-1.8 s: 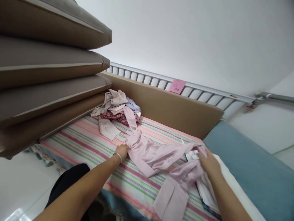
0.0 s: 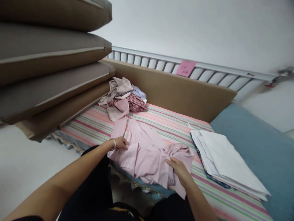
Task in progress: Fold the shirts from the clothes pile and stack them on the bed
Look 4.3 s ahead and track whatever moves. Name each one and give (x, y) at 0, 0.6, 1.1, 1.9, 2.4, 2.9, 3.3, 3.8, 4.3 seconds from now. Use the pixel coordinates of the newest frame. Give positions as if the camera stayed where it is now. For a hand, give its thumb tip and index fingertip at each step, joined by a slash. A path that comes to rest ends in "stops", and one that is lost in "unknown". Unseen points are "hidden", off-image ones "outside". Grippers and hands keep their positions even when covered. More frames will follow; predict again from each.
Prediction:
pink ribbed button-up shirt: (146, 157) (168, 120) (180, 113) (179, 120) (172, 119) (174, 137) (152, 137) (173, 80) (143, 135)
left hand: (128, 149)/(126, 147) (137, 87)/(135, 89) outside outside outside (124, 9)/(126, 14) (133, 74)/(131, 76) (141, 10)/(139, 15) (117, 140)/(117, 142)
right hand: (166, 160)/(166, 161) (212, 112)/(209, 116) outside unknown

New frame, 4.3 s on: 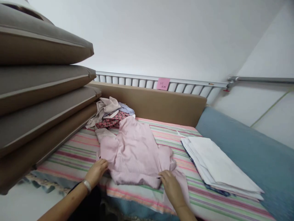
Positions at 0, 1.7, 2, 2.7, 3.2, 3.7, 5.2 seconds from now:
pink ribbed button-up shirt: (136, 155) (131, 171) (132, 170) (132, 171) (132, 172) (134, 175) (134, 161)
left hand: (108, 167)/(108, 169) (85, 157)/(85, 159) unknown
right hand: (162, 175)/(158, 175) (218, 182)/(219, 186) (254, 172)/(243, 166) (202, 172)/(194, 167) (163, 186)/(166, 192) (171, 197)/(174, 203) (140, 158)/(141, 152)

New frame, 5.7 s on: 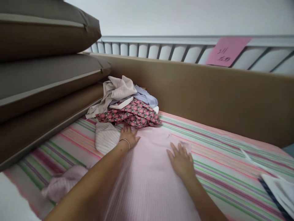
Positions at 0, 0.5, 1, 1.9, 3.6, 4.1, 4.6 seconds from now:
pink ribbed button-up shirt: (149, 187) (149, 187) outside outside (139, 210) (143, 206) outside
left hand: (140, 137)/(137, 129) (137, 135)/(136, 127) (119, 194)/(120, 173) outside/(139, 216) (88, 173)/(90, 189) unknown
right hand: (167, 151)/(170, 144) (171, 148)/(174, 140) outside unknown

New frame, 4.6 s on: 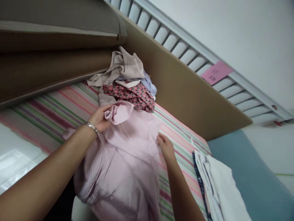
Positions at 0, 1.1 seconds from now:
pink ribbed button-up shirt: (123, 169) (131, 177)
left hand: (113, 107)/(116, 106) outside
right hand: (159, 138)/(159, 135) outside

